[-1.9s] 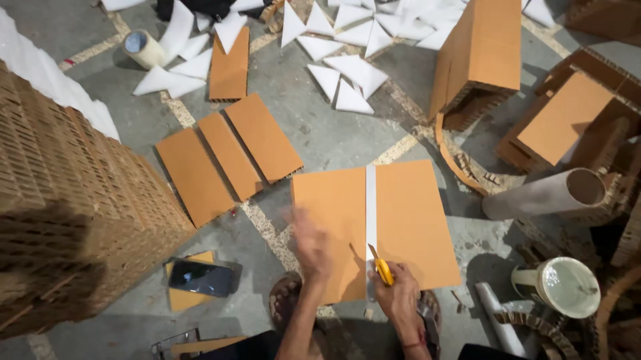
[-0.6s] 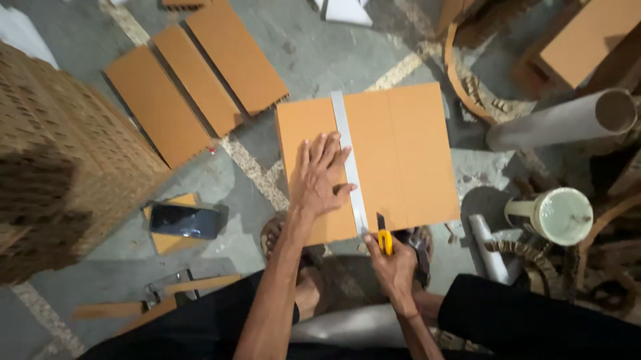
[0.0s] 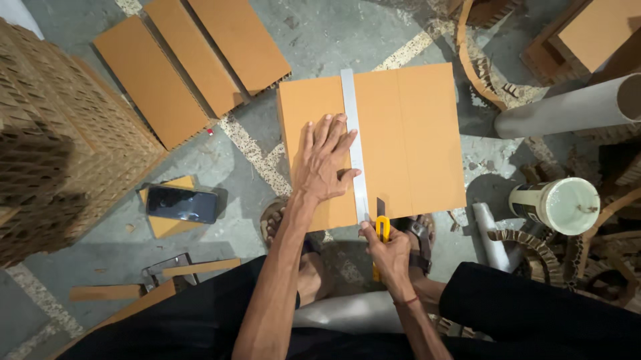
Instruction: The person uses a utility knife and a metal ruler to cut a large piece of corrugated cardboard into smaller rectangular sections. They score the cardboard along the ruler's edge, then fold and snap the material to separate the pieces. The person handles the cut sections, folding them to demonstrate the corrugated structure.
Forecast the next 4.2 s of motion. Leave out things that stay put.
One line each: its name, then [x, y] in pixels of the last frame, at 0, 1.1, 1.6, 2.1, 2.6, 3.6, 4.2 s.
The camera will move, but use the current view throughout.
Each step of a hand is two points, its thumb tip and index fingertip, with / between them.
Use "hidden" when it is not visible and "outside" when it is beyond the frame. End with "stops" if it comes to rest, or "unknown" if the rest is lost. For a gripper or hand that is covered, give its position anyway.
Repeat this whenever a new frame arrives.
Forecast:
yellow utility knife: [382, 234] [393, 223] [428, 223] [390, 235] stops
metal ruler: [355, 150] [365, 155] [392, 149] [366, 150] [364, 149] [360, 153] [359, 153]
left hand: [358, 175]/[353, 131] [365, 171]/[344, 128] [396, 235]/[389, 239] [373, 181]/[365, 127] [368, 181]/[359, 132] [366, 175]/[353, 131] [366, 174]/[352, 131]
right hand: [364, 224]/[364, 227] [376, 217]/[376, 221] [421, 205]/[417, 205] [378, 222]/[375, 228] [379, 222]/[382, 224] [371, 225]/[372, 229] [370, 226]/[373, 227]

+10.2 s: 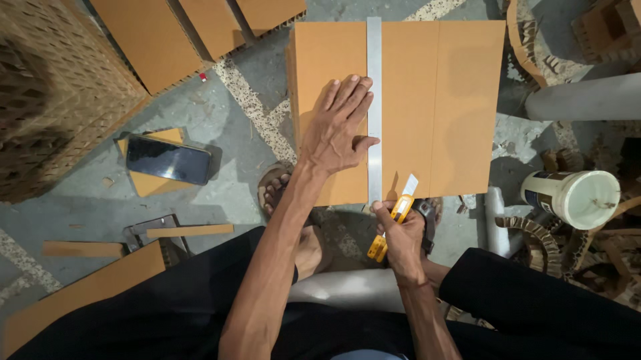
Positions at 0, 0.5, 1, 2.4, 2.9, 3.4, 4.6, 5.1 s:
yellow utility knife: [397, 216] [395, 214] [394, 215] [396, 214] [404, 141] [390, 68] [390, 69] [390, 133]
left hand: [376, 145]/[368, 96] [373, 142]/[373, 88] [374, 155]/[373, 84] [370, 150]/[368, 76] [372, 150]/[366, 62] [371, 151]/[368, 62] [368, 146]/[372, 61] [371, 141]/[368, 56]
right hand: [377, 205]/[379, 208] [375, 204]/[378, 206] [375, 204]/[378, 206] [376, 204]/[377, 208] [399, 144]/[406, 131] [384, 71]/[395, 50] [387, 72]/[392, 50] [389, 138]/[393, 117]

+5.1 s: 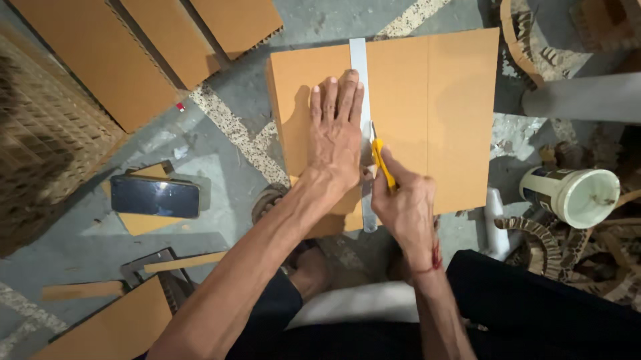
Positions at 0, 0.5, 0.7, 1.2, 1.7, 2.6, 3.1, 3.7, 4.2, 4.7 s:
yellow utility knife: [383, 165] [381, 201] [383, 225] [386, 268] [398, 279] [491, 189] [486, 177] [371, 84] [373, 110] [386, 244]
metal ruler: [364, 136] [363, 139] [367, 141] [368, 144] [370, 146] [420, 120] [420, 124] stops
large scored cardboard sheet: [387, 133] [384, 138] [385, 140] [386, 141] [393, 146] [389, 141] [383, 143] stops
left hand: [364, 167]/[354, 82] [362, 181]/[357, 87] [363, 181]/[357, 88] [361, 181]/[358, 88] [364, 181]/[356, 85] [341, 245]/[359, 162] [353, 246]/[356, 164] [352, 238]/[363, 167] [349, 241]/[356, 161] [351, 215]/[357, 158]
right hand: [382, 170]/[385, 147] [379, 207]/[383, 187] [381, 231]/[386, 209] [383, 272]/[386, 250] [392, 288]/[397, 261] [443, 181]/[493, 189] [451, 177]/[497, 165] [367, 93]/[372, 69] [371, 118]/[373, 102] [386, 249]/[386, 231]

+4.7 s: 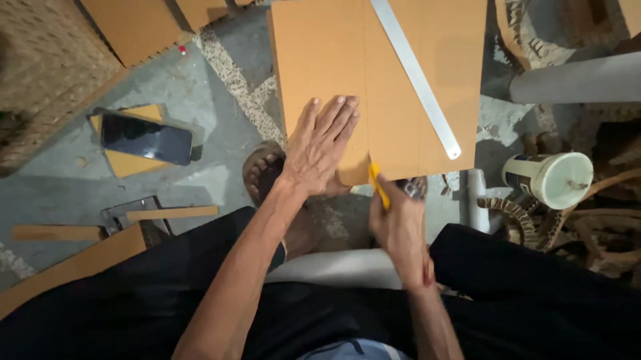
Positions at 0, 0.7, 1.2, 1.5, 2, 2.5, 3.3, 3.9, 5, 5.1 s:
yellow utility knife: [379, 185] [416, 180] [363, 27] [360, 18] [356, 10] [368, 91] [383, 203] [462, 142] [454, 180] [477, 182]
metal ruler: [415, 75] [415, 75] [415, 75] [415, 75] [415, 75] [415, 75] [415, 75] [430, 60] [468, 46] [513, 37]
large scored cardboard sheet: [381, 92] [372, 55] [381, 72] [381, 70] [380, 71] [385, 70] [383, 67] [380, 68] [389, 40] [388, 5]
left hand: [345, 169]/[356, 105] [358, 162]/[353, 83] [346, 174]/[354, 97] [348, 175]/[354, 94] [351, 176]/[353, 91] [352, 174]/[347, 88] [355, 173]/[360, 88] [363, 113]/[345, 57] outside outside
right hand: [379, 190]/[379, 173] [407, 190]/[422, 170] [361, 37]/[371, 11] [358, 26]/[364, 2] [355, 20]/outside [367, 102]/[370, 89] [387, 207]/[393, 185] [447, 133]/[460, 134] [448, 152]/[443, 158] [475, 153]/[467, 157]

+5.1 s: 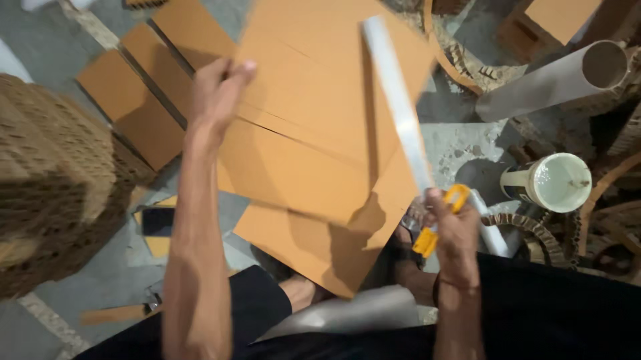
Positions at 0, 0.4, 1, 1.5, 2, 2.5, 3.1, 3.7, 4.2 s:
yellow utility knife: [441, 220] [436, 220] [383, 216] [437, 207] [408, 198] [450, 150] [444, 175] [409, 203] [366, 168]
metal ruler: [401, 108] [478, 155] [410, 147] [521, 120] [388, 121] [350, 125] [350, 125] [358, 124] [347, 109]
large scored cardboard sheet: [316, 100] [302, 144] [312, 111] [305, 111] [333, 116] [332, 112] [336, 124] [327, 128] [327, 138]
plain cardboard backing sheet: [325, 228] [347, 237] [352, 195] [352, 188] [352, 188] [352, 188] [352, 188] [352, 188] hidden
left hand: [251, 72]/[243, 78] [227, 175]/[243, 172] [255, 131]/[260, 129] [299, 186]/[300, 177] [301, 186]/[260, 181] [297, 187]/[279, 168] [289, 198]/[269, 176] [324, 228]/[293, 147] [325, 225]/[296, 150]
right hand: [431, 194]/[427, 199] [434, 196]/[428, 197] [375, 198]/[375, 202] [424, 200]/[426, 197] [401, 195]/[402, 191] [436, 147]/[443, 147] [426, 170]/[439, 173] [392, 183]/[396, 191] [356, 160]/[359, 149]

